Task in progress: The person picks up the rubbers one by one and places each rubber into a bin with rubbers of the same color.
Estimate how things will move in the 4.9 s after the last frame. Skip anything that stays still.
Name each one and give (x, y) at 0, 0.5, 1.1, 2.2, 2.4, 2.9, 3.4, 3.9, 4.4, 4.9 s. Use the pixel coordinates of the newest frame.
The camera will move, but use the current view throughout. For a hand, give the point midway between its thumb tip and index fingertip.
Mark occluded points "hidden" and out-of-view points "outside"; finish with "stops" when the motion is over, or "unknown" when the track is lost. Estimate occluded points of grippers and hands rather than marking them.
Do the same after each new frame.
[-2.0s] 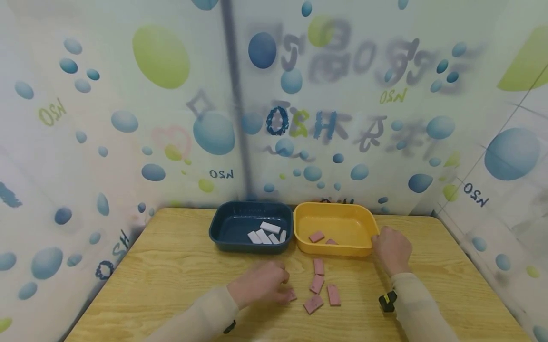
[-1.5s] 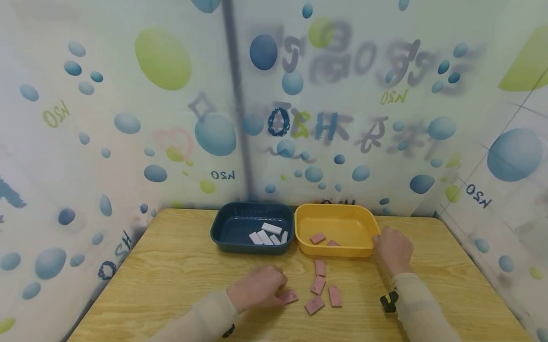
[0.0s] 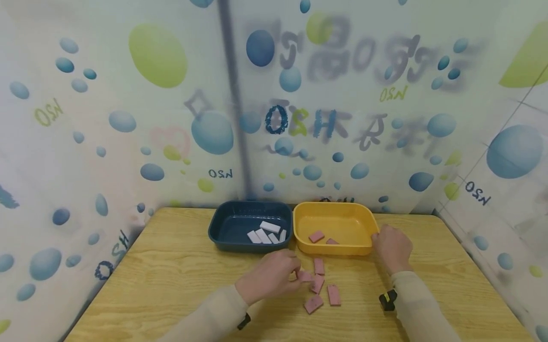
pink rectangular eraser: (305, 276) (318, 261) (321, 247) (326, 236) (326, 235) (324, 231) (321, 228) (319, 227) (319, 228) hidden
left hand: (293, 278) (306, 264) (315, 249) (316, 241) (316, 241) (316, 237) (314, 231) stops

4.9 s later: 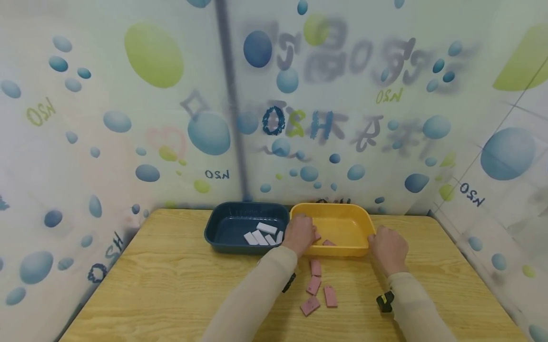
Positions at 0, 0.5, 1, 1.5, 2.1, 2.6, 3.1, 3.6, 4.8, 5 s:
pink rectangular eraser: (313, 285) (313, 285) (313, 285) (313, 285) (313, 285) (316, 284) (316, 284) (316, 283) (326, 256) (327, 248)
left hand: (309, 232) (310, 229) (313, 235) (315, 243) (311, 277) (310, 294) (308, 293) (305, 292) (315, 263) (318, 255)

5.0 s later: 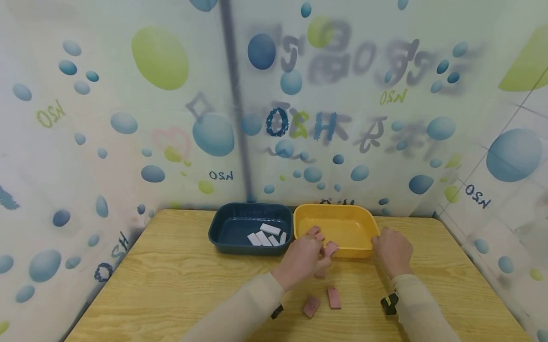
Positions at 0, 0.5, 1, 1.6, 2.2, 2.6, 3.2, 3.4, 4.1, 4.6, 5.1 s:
pink rectangular eraser: (330, 249) (332, 238) (327, 234) (325, 232) (327, 232) (328, 235) stops
left hand: (321, 256) (324, 248) (321, 245) (319, 241) (320, 239) (320, 239) (318, 231) (318, 231) (324, 239) (320, 259) (318, 271)

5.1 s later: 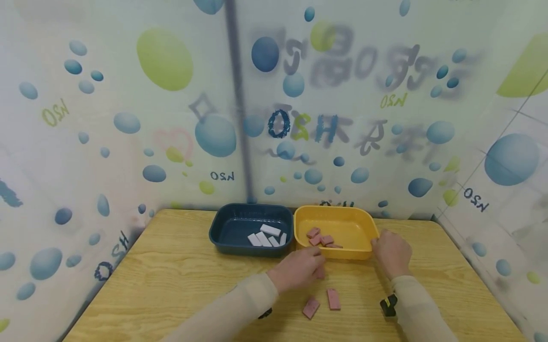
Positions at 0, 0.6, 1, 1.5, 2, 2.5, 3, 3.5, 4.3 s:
pink rectangular eraser: (320, 274) (321, 273) (321, 276) (320, 277) (323, 274) (328, 263) (333, 251) (334, 241) (338, 235)
left hand: (318, 271) (316, 274) (313, 275) (310, 275) (314, 276) (315, 265) (325, 251) (323, 248) (328, 242)

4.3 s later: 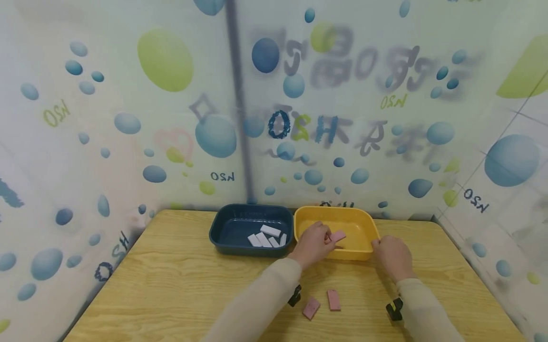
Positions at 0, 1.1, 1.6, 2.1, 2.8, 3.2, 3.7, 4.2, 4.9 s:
left hand: (328, 243) (335, 242) (336, 244) (336, 244) (336, 240) (337, 248) (330, 273) (329, 288) (320, 302)

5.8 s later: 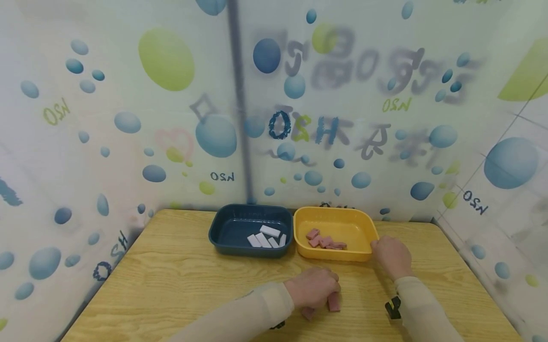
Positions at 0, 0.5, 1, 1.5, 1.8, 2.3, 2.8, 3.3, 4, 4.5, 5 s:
pink rectangular eraser: (333, 302) (336, 302) (338, 297) (336, 284) (335, 272) (335, 257) (334, 245) (330, 239) (329, 236) (331, 234) (333, 233)
left hand: (322, 300) (321, 299) (327, 297) (325, 285) (326, 275) (327, 260) (323, 252) (322, 245) (323, 241) (322, 240) (323, 236)

